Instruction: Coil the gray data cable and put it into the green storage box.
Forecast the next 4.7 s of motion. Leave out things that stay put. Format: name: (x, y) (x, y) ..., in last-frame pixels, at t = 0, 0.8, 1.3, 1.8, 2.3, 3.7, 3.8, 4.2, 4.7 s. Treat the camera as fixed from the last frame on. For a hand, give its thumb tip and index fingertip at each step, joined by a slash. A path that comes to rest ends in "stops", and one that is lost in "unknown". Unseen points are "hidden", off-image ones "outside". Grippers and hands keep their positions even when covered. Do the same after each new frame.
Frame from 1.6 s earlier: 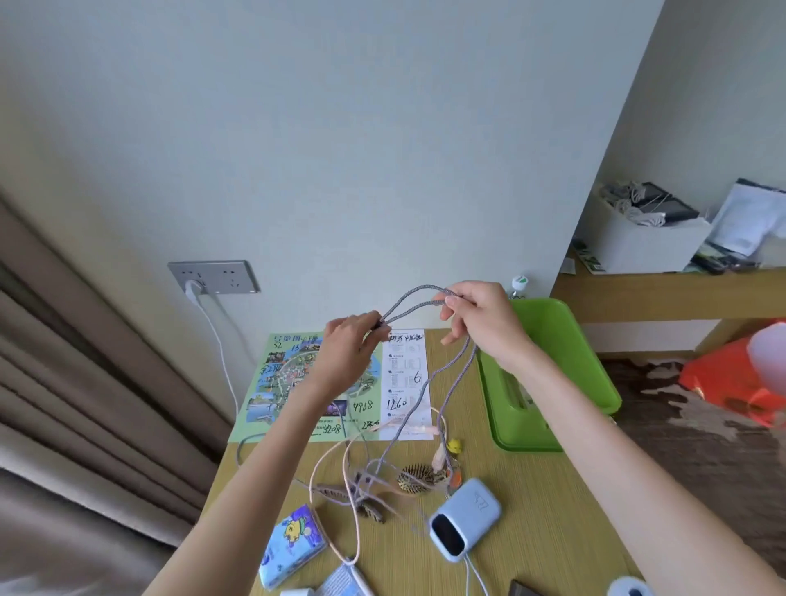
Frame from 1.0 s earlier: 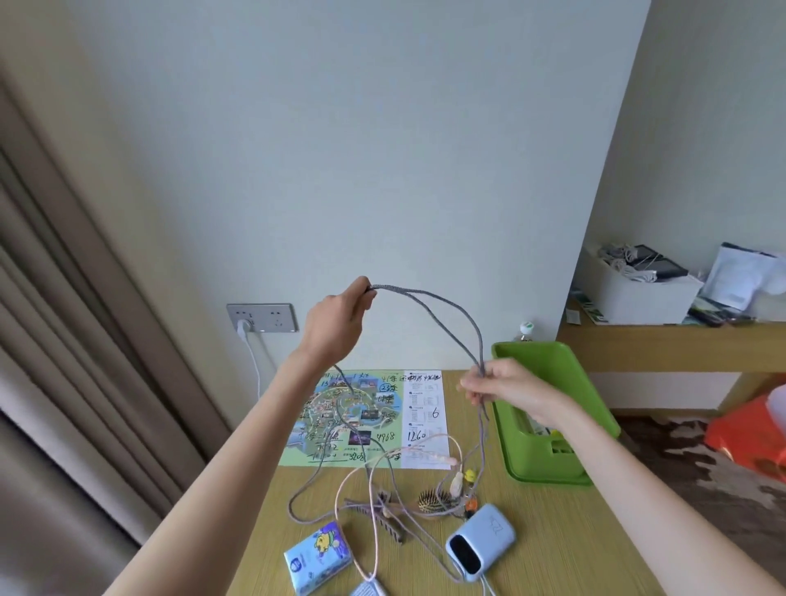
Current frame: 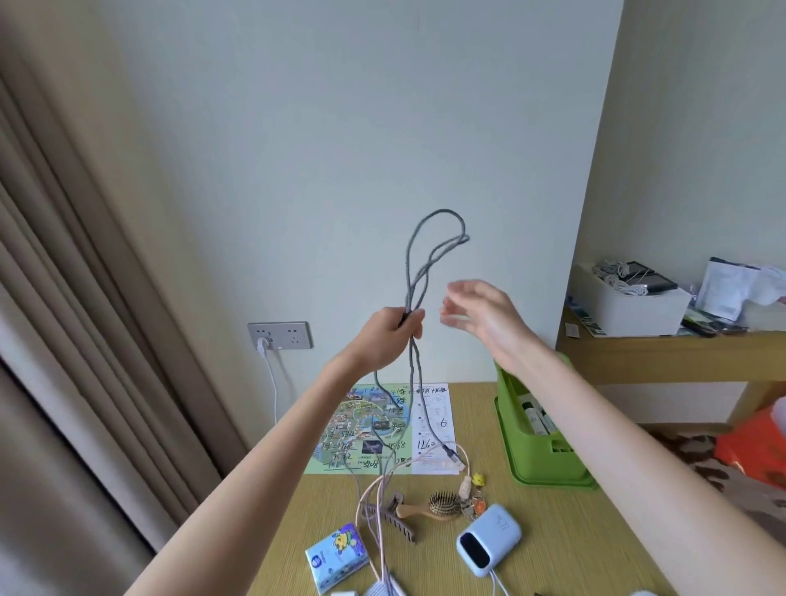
gray braided data cable: (411, 313) (356, 299) (445, 280) (434, 311) (472, 316) (456, 306) (455, 299) (469, 282) (485, 288)
pink cable: (393, 482) (393, 482) (393, 482) (393, 482) (447, 504) (404, 473) (410, 472) (423, 453) (418, 417)
left hand: (421, 310)/(417, 338) (339, 261)/(344, 280) (368, 299)/(389, 323) (448, 449)/(451, 450) (414, 357)/(408, 377) (403, 376)/(410, 365) (405, 397)/(411, 371) (426, 440)/(417, 440) (410, 394)/(411, 411)
right hand: (445, 294)/(443, 291) (418, 363)/(413, 384) (451, 281)/(447, 296) (464, 249)/(458, 261) (504, 268)/(493, 277) (471, 275)/(476, 290) (476, 266)/(470, 279) (494, 246)/(492, 258) (520, 246)/(519, 258)

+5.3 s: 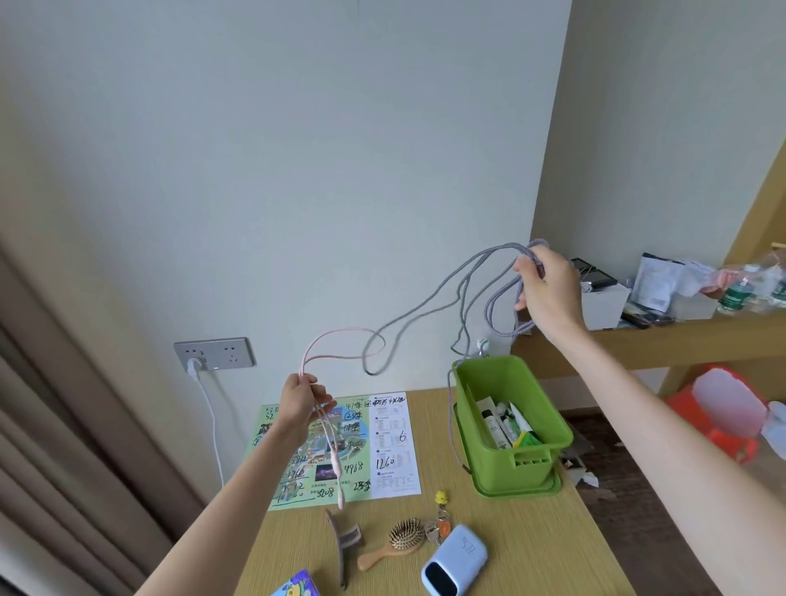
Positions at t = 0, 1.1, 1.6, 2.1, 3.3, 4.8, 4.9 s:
gray braided data cable: (479, 295) (430, 281) (374, 257) (357, 275) (388, 330) (351, 336) (350, 338)
pink cable: (317, 393) (376, 455) stops
left hand: (304, 384)/(317, 385) (407, 293)/(404, 268) (369, 238)/(369, 254) (335, 237)/(335, 246) (307, 229)/(314, 247) (208, 209)/(232, 227) (230, 217)/(251, 239)
right hand: (525, 258)/(524, 274) (467, 227)/(458, 243) (407, 208)/(389, 218) (415, 217)/(405, 226) (386, 244)/(396, 262) (308, 272)/(308, 277) (298, 266)/(296, 271)

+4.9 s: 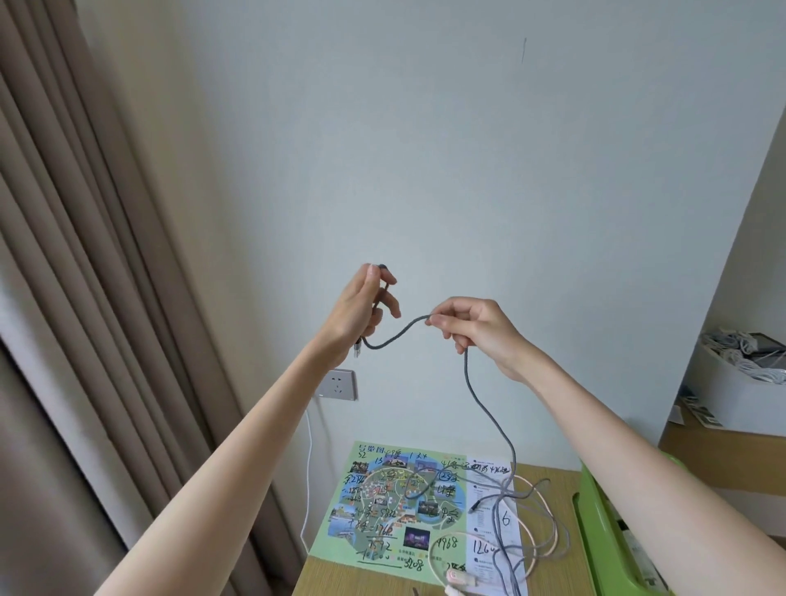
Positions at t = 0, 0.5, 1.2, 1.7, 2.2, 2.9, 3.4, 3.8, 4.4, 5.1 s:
gray braided data cable: (484, 412) (490, 418) (489, 416) (510, 413) (510, 413) (477, 401) (478, 371) (492, 364) (430, 321) (412, 325)
left hand: (375, 264)/(390, 287) (438, 306)/(433, 343) (424, 337)/(424, 366) (386, 297)/(405, 313) (422, 303)/(442, 316) (353, 291)/(364, 302) (410, 325)/(412, 346) (442, 332)/(444, 364) (411, 312)/(435, 312) (399, 288)/(411, 304)
right hand: (433, 320)/(430, 325) (428, 316)/(433, 312) (423, 323)/(425, 328) (449, 311)/(461, 348) (430, 326)/(463, 355) (432, 342)/(451, 367) (436, 310)/(433, 330) (442, 310)/(447, 316) (454, 313)/(445, 340) (431, 344)/(434, 367)

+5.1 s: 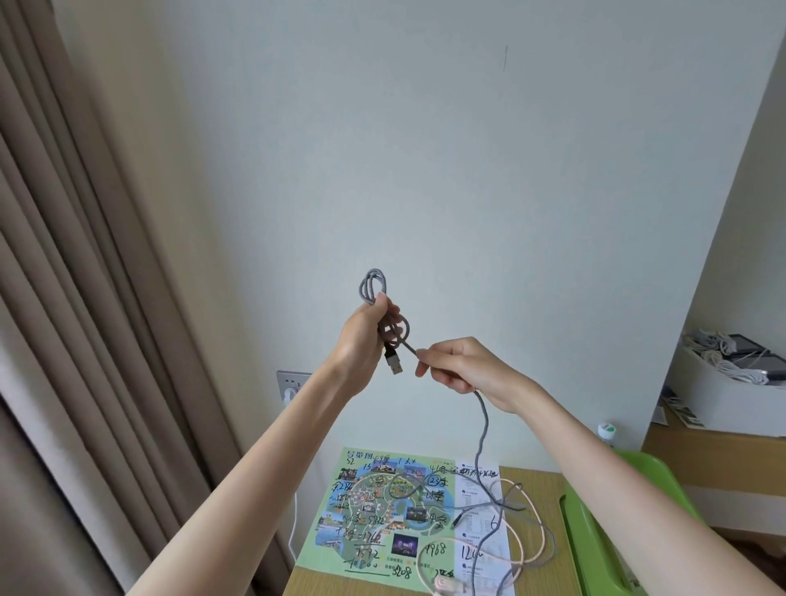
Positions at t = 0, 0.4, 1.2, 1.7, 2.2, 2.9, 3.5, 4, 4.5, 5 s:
gray braided data cable: (395, 332) (363, 339) (427, 360) (417, 343) (406, 334) (364, 335) (387, 421) (410, 499) outside outside
left hand: (383, 295)/(395, 311) (354, 303)/(360, 317) (430, 350)/(446, 366) (415, 325)/(438, 324) (408, 311)/(415, 324) (369, 311)/(370, 331) (391, 376)/(406, 415) (411, 487)/(431, 499) outside outside
right hand: (415, 351)/(418, 374) (448, 354)/(445, 361) (440, 318)/(443, 329) (430, 336)/(429, 361) (427, 344)/(428, 377) (438, 358)/(451, 373) (414, 380)/(411, 394) (449, 470)/(441, 490) outside outside

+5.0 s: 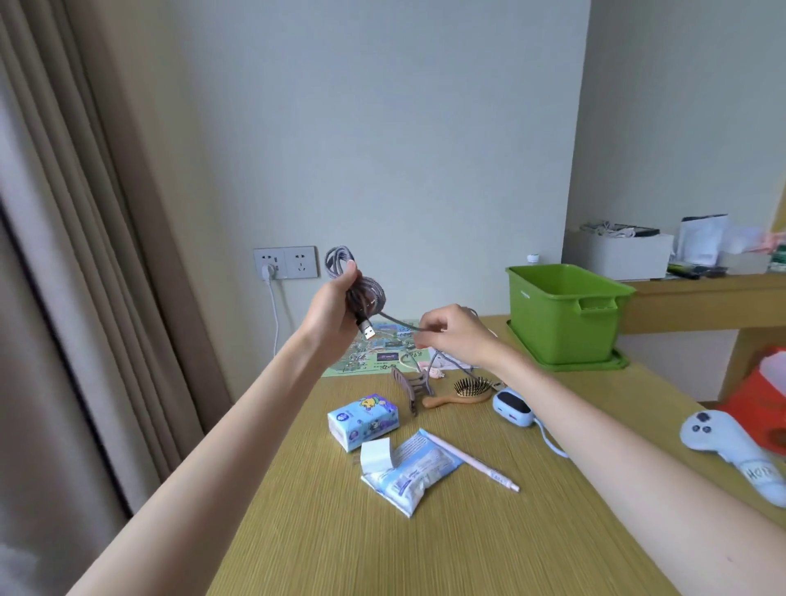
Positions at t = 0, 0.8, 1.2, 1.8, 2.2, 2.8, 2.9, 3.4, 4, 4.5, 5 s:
gray braided data cable: (359, 289) (398, 328) (415, 314) (420, 256) (387, 226) (362, 253) (372, 258) (397, 254) (392, 220) (353, 212) (395, 267)
left hand: (357, 263)/(362, 280) (405, 309)/(406, 318) (423, 297)/(422, 308) (428, 242)/(430, 254) (393, 207)/(401, 221) (373, 236)/(366, 250) (385, 232)/(377, 251) (407, 227)/(411, 249) (400, 195)/(408, 209) (357, 183)/(357, 203) (410, 242)/(411, 252)
right hand: (414, 338)/(419, 347) (422, 299)/(419, 302) (424, 278)/(426, 282) (432, 249)/(432, 269) (423, 260)/(428, 276) (413, 238)/(413, 238) (410, 234)/(413, 231) (411, 222)/(419, 223) (410, 228)/(407, 243) (432, 262)/(437, 264) (424, 235)/(422, 238)

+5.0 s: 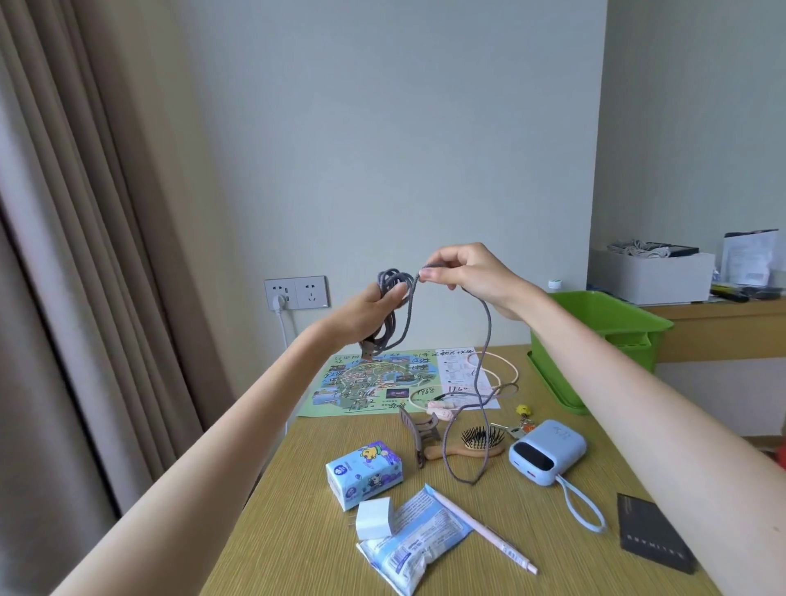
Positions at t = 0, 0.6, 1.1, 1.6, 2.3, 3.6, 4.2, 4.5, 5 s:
gray braided data cable: (391, 310) (401, 292) (422, 283) (383, 263) (414, 312) (421, 197) (379, 98) (378, 87) (429, 79)
left hand: (406, 283)/(409, 293) (410, 267)/(414, 290) (429, 257)/(440, 268) (382, 235)/(392, 252) (448, 302)/(430, 316) (430, 171)/(436, 195) (385, 58)/(385, 78) (392, 59)/(378, 73) (460, 68)/(434, 91)
right hand: (421, 275)/(420, 278) (432, 261)/(424, 290) (429, 273)/(440, 299) (438, 313)/(451, 321) (427, 269)/(430, 277) (436, 201)/(446, 218) (453, 147)/(444, 147) (473, 124)/(468, 107) (473, 36)/(490, 16)

